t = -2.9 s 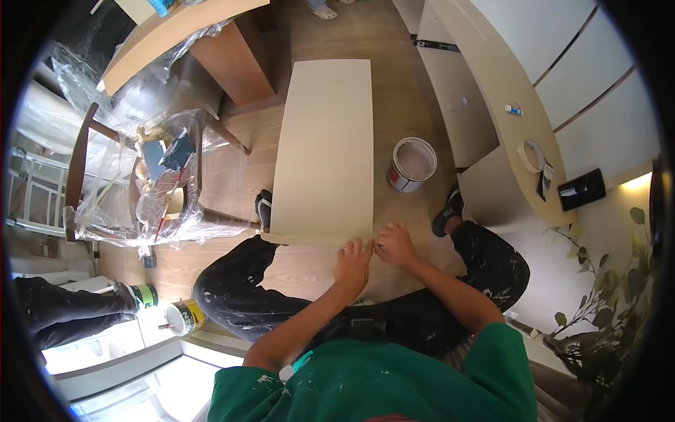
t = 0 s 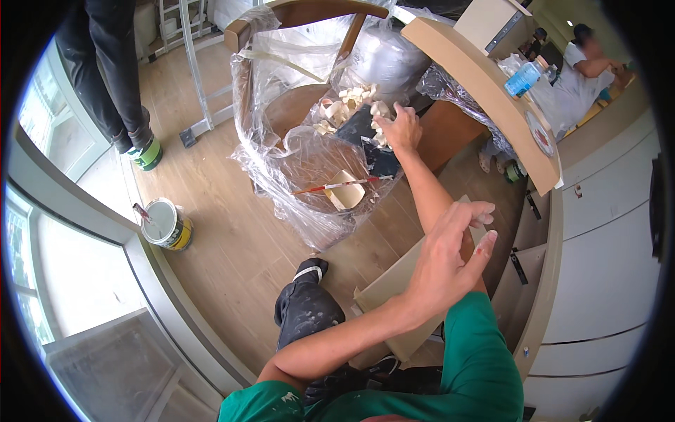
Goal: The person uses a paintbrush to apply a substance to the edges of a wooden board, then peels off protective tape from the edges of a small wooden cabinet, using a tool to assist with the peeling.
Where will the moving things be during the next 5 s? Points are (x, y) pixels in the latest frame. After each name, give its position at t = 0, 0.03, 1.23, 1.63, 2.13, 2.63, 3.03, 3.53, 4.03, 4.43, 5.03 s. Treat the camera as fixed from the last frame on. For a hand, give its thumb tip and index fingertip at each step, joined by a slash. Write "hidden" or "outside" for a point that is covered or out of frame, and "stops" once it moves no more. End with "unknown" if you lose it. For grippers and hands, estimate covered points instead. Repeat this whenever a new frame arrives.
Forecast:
thin red and white paintbrush: (340, 185) (340, 185) (338, 185) (341, 168) (411, 159) (412, 175) (422, 177) (432, 180) (466, 243) (452, 331) (443, 336)
left hand: (489, 237)/(486, 207) (490, 239)/(488, 209) (487, 234)/(483, 207) (490, 234)/(487, 209) (491, 240)/(489, 217) (486, 239)/(485, 217) (491, 241)/(489, 221) (480, 225)/(477, 205) (393, 158)/(392, 146) (351, 160)/(353, 148) (366, 160)/(366, 145)
right hand: (380, 119)/(395, 109) (383, 120)/(398, 108) (375, 186)/(369, 180) (373, 175)/(374, 170) (383, 156)/(378, 162) (384, 173)/(382, 181) (395, 173)/(392, 180) (403, 179)/(403, 181) (465, 232)/(446, 232) (433, 333)/(429, 330) (418, 343)/(417, 343)

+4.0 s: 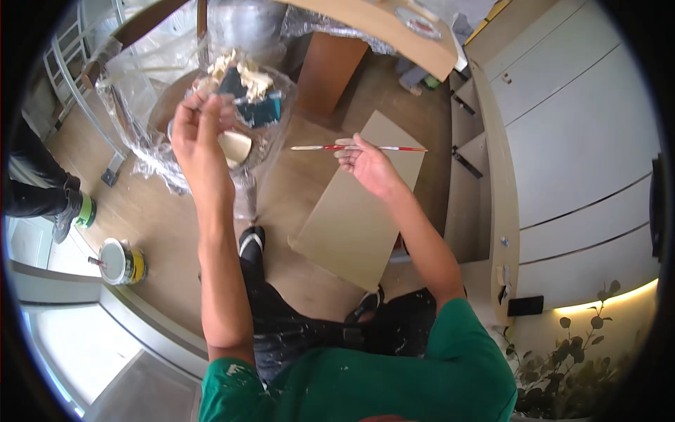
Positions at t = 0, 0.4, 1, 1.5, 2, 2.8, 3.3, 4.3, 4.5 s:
thin red and white paintbrush: (359, 148) (408, 246) (408, 253) (408, 254) (410, 257) (406, 257) (403, 256) stops
left hand: (212, 101)/(215, 92) (195, 122)/(198, 112) (210, 116)/(212, 103) (209, 119)/(211, 102) (205, 117)/(207, 101) (202, 116)/(205, 100) (195, 117)/(199, 103) (192, 121)/(192, 104) (191, 121)/(191, 103)
right hand: (356, 139)/(338, 146) (385, 252)/(380, 251) (378, 268)/(377, 268) (380, 272)/(378, 271) (384, 278)/(383, 277) (381, 274)/(379, 274) (378, 275)/(377, 274) (370, 273)/(367, 271) (371, 273)/(369, 271)

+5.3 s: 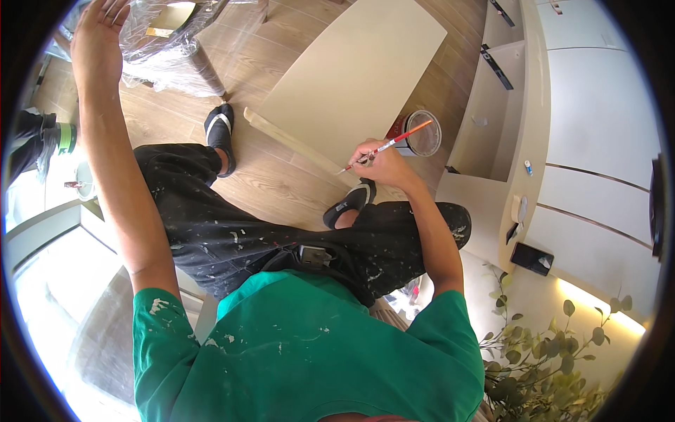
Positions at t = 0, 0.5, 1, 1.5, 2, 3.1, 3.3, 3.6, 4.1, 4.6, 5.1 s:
thin red and white paintbrush: (387, 145) (374, 145) (388, 116) outside outside (350, 103) (349, 102) (354, 110) (356, 109) (352, 118) (350, 110)
right hand: (353, 165)/(351, 161) (340, 157)/(337, 154) (349, 129)/(346, 126) outside outside (317, 122)/(316, 122) (317, 122)/(316, 121) (323, 130)/(322, 130) (326, 133)/(324, 132) (325, 140)/(322, 137) (323, 135)/(319, 133)

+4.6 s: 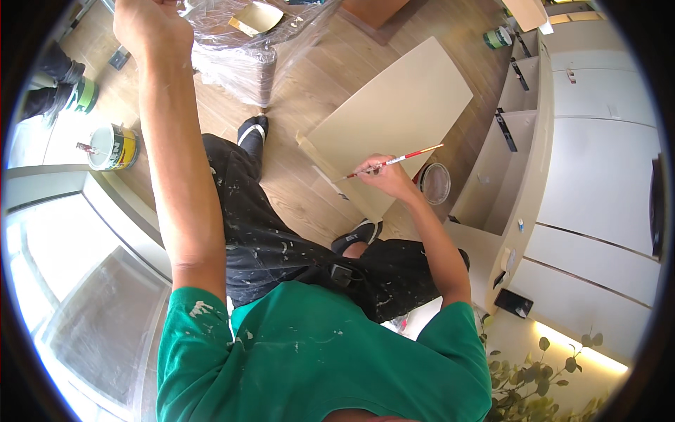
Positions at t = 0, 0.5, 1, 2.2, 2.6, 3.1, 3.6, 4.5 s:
thin red and white paintbrush: (388, 162) (389, 156) (375, 143) (363, 135) (367, 146) (361, 139) (354, 131) (368, 151)
left hand: outside outside outside outside outside outside outside (112, 0)/outside
right hand: (361, 177)/(358, 174) (361, 173)/(357, 169) (344, 156)/(340, 152) (329, 146)/(325, 142) (343, 162)/(341, 158) (330, 152)/(327, 148) (330, 152)/(329, 149) (342, 164)/(339, 160)

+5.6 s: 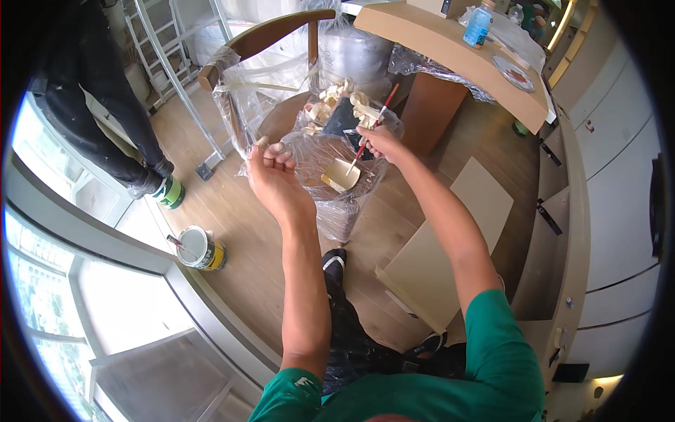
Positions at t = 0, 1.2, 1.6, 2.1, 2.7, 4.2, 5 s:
strip of masking tape: (407, 301) (407, 301) (394, 295) (489, 289) (387, 91) (343, 132) (343, 132)
left hand: (254, 148)/(266, 140) (389, 256)/(381, 240) (363, 258)/(358, 258) (478, 245)/(474, 243) (320, 44)/(311, 38) (276, 114)/(260, 93) (524, 413)/(531, 392)
right hand: (356, 128)/(361, 144) (480, 309)/(476, 310) (500, 309)/(494, 307) (506, 308)/(502, 306) (505, 310)/(501, 309) (496, 299)/(492, 299) (482, 261)/(487, 258)

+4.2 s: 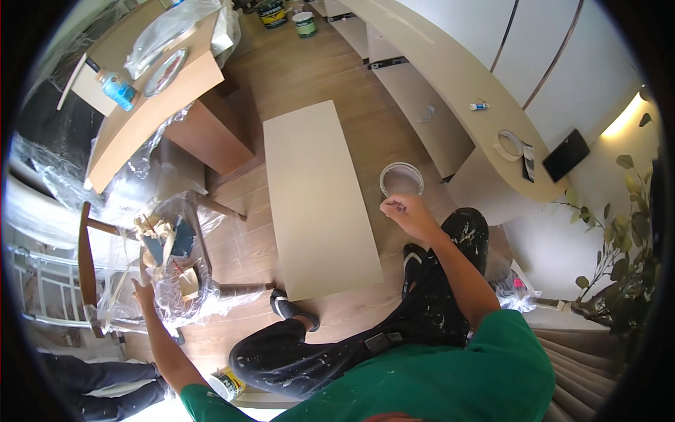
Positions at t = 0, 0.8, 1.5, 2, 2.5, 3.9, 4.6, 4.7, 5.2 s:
beige wooden drawer: (319, 198) (319, 198) (319, 198) (319, 198) (319, 198) (338, 209) (324, 189) (319, 185) (318, 190)
left hand: (153, 275)/(135, 276) (511, 322)/(508, 276) (442, 394)/(498, 382) (456, 412)/(510, 391) (450, 396)/(482, 361) (287, 258)/(297, 257) (234, 209)/(240, 220) (230, 205)/(235, 215) (237, 246)/(266, 235)
right hand: (386, 208)/(388, 209) (308, 224)/(312, 214) (310, 241)/(305, 225) (262, 273)/(250, 259) (269, 280)/(259, 261) (394, 202)/(388, 209) (361, 150)/(360, 159) (355, 145)/(355, 156) (359, 139)/(356, 160)

